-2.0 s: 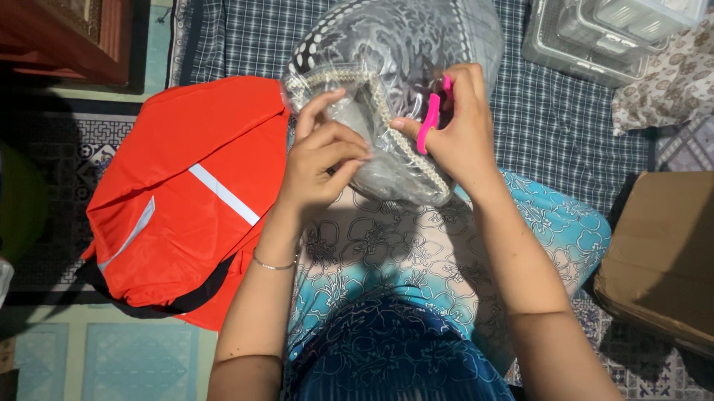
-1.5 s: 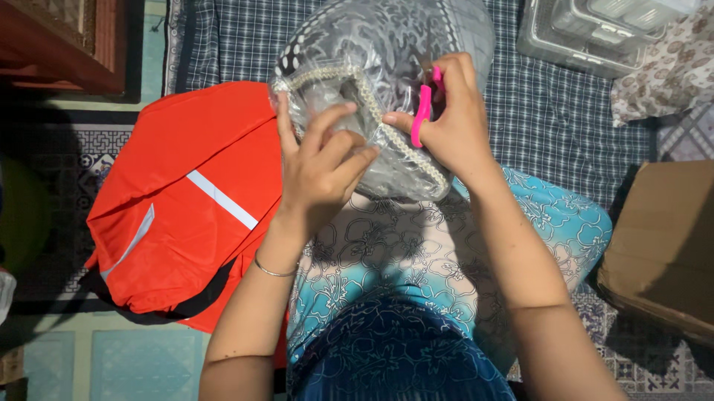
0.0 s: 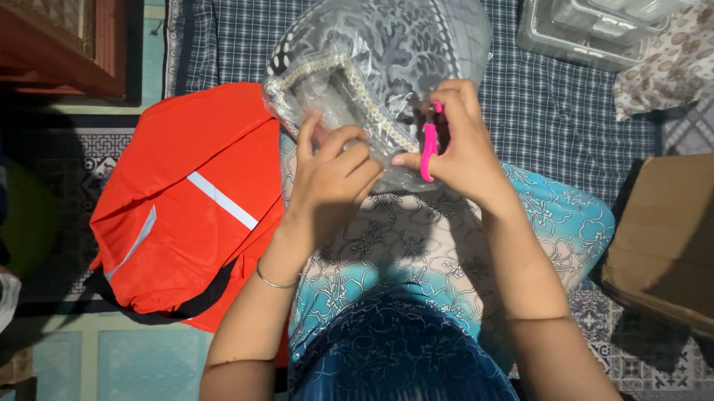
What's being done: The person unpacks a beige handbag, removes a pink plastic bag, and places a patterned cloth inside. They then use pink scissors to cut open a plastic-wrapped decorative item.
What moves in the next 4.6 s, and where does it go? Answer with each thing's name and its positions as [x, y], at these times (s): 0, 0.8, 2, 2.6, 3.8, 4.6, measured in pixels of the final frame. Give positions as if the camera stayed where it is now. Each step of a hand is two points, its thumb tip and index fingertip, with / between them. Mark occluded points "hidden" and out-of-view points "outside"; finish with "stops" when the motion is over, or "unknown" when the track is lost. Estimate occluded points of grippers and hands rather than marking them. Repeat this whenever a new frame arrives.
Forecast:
pink-handled scissors: [430, 133] [463, 93] [576, 111] [530, 147] [475, 132] [518, 140]
plastic-wrapped rolled gray patterned mat: [379, 80] [383, 74] [447, 97] [502, 83] [464, 87] [469, 86]
left hand: [379, 172]/[373, 170] [391, 167]/[396, 146] [405, 147]/[452, 127] [469, 165]/[473, 147] [435, 176]/[431, 164] [431, 171]/[433, 157]
right hand: [394, 166]/[429, 104] [417, 116]/[456, 83] [530, 116]/[572, 93] [501, 131]/[535, 121] [448, 118]/[489, 104] [471, 144]/[497, 117]

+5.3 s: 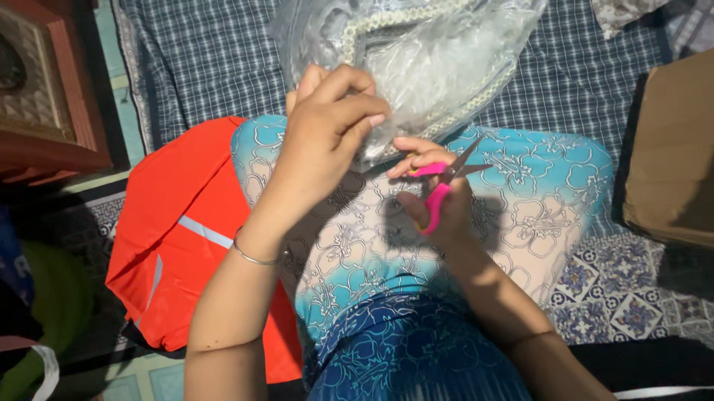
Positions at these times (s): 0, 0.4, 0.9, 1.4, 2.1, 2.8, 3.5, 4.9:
pink-handled scissors: [444, 182] [436, 180] [400, 189] [411, 184] [407, 177] [487, 130] [395, 106] [426, 133]
plastic-wrapped rolled gray patterned mat: [402, 61] [399, 53] [407, 48] [410, 49] [406, 47] [406, 52] [369, 71] [379, 90]
left hand: [381, 123]/[385, 116] [373, 96]/[376, 92] [380, 71]/[373, 76] [385, 72]/[378, 77] [378, 73]/[368, 77] [397, 144]/[382, 122] [370, 184]/[374, 173] [367, 188]/[363, 186]
right hand: [399, 198]/[418, 161] [408, 204]/[404, 169] [403, 222]/[368, 210] [412, 220]/[380, 203] [415, 207]/[383, 200] [406, 130]/[468, 95] [353, 117]/[403, 72] [423, 170]/[428, 160]

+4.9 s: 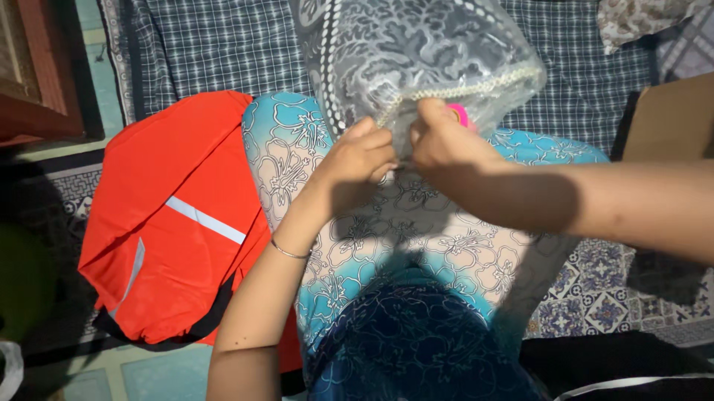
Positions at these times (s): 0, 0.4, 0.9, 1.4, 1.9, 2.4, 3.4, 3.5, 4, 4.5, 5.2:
pink-handled scissors: [455, 115] [451, 126] [412, 92] [431, 112] [433, 95] [413, 150] [442, 143] [469, 126] [473, 154] [448, 144] [480, 174]
plastic-wrapped rolled gray patterned mat: [415, 65] [407, 60] [408, 59] [406, 56] [410, 46] [412, 54] [404, 61] [410, 59] [416, 56] [419, 46] [421, 66]
left hand: [392, 167]/[389, 164] [388, 168]/[390, 161] [378, 171]/[375, 157] [385, 159]/[385, 147] [384, 160]/[393, 147] [390, 161]/[393, 150] [385, 159]/[385, 150] [386, 168]/[386, 161] [363, 177]/[366, 174] [408, 152]/[414, 123] [419, 195]/[413, 167]
right hand: [448, 152]/[454, 143] [423, 149]/[453, 98] [378, 101]/[427, 56] [380, 125]/[431, 82] [392, 123]/[434, 66] [443, 148]/[438, 134] [439, 156]/[437, 159] [449, 165]/[456, 161] [435, 164]/[479, 120] [429, 146]/[452, 120] [439, 175]/[469, 149]

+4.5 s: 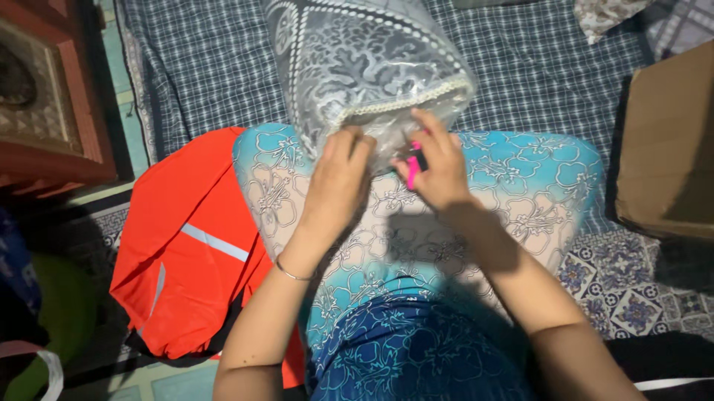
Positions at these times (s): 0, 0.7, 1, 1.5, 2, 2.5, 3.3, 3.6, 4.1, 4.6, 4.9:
pink-handled scissors: [414, 159] [443, 187] [451, 189] [441, 192] [429, 211] [437, 216] [468, 201] [499, 229] [596, 231] [619, 216] [544, 166]
plastic-wrapped rolled gray patterned mat: [368, 72] [370, 90] [369, 87] [370, 85] [374, 88] [372, 89] [370, 90] [371, 84] [371, 81] [385, 82] [353, 78]
left hand: [368, 172]/[369, 144] [383, 212]/[373, 185] [378, 178]/[368, 169] [380, 180]/[390, 156] [395, 181]/[394, 174] [357, 128]/[358, 128] [463, 310]/[476, 289] [402, 188]/[390, 155] [348, 139]/[343, 126] [382, 214]/[386, 198] [176, 145]/[162, 149]
right hand: [397, 163]/[413, 137] [404, 190]/[430, 163] [411, 189]/[433, 164] [413, 204]/[426, 184] [404, 212]/[421, 189] [412, 215]/[427, 194] [466, 186]/[448, 185] [470, 227]/[486, 211] [559, 241]/[577, 220] [558, 216]/[598, 178] [505, 187]/[517, 143]

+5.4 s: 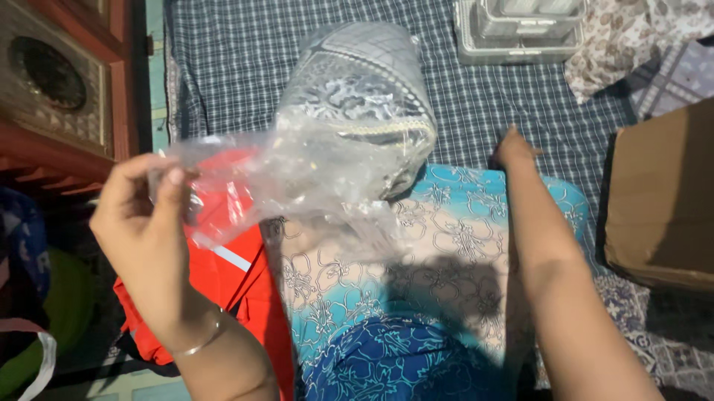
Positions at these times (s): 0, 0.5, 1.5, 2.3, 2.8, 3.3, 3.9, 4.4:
pink-handled scissors: [527, 169] [518, 152] stops
plastic-wrapped rolled gray patterned mat: [357, 109] [345, 110] [355, 92] [359, 95] [367, 91] [361, 93] [364, 89] [366, 97]
left hand: [188, 171]/[175, 159] [414, 291]/[387, 265] [355, 148]/[345, 130] [395, 164]/[401, 151] [384, 142]/[372, 128] [359, 158]/[378, 134] [380, 144]/[371, 127] [378, 239]/[373, 219]
right hand: [496, 152]/[515, 129] [441, 173]/[445, 160] [387, 136]/[407, 128] [406, 167]/[400, 172] [412, 173]/[406, 181] [417, 152]/[416, 156] [429, 164]/[427, 170] [427, 166]/[426, 170]

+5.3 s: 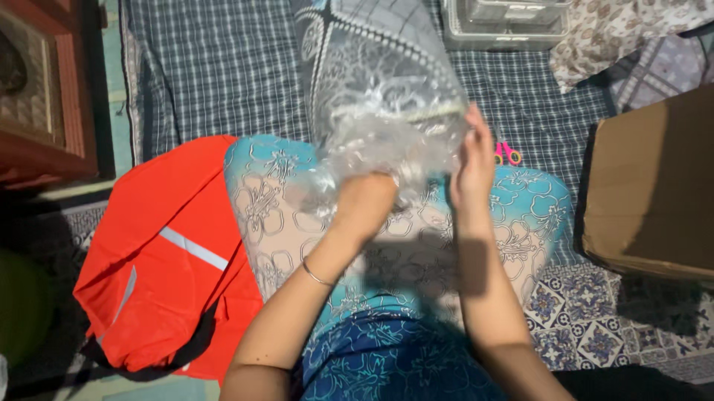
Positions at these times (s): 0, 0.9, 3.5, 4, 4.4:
plastic-wrapped rolled gray patterned mat: [382, 95] [364, 31] outside outside outside
left hand: [391, 185]/[393, 177] [366, 67]/outside unknown
right hand: [471, 136]/[471, 118] [416, 58]/[443, 18] [511, 91]/[502, 82] [570, 37]/[559, 35] [587, 13]/[573, 5]

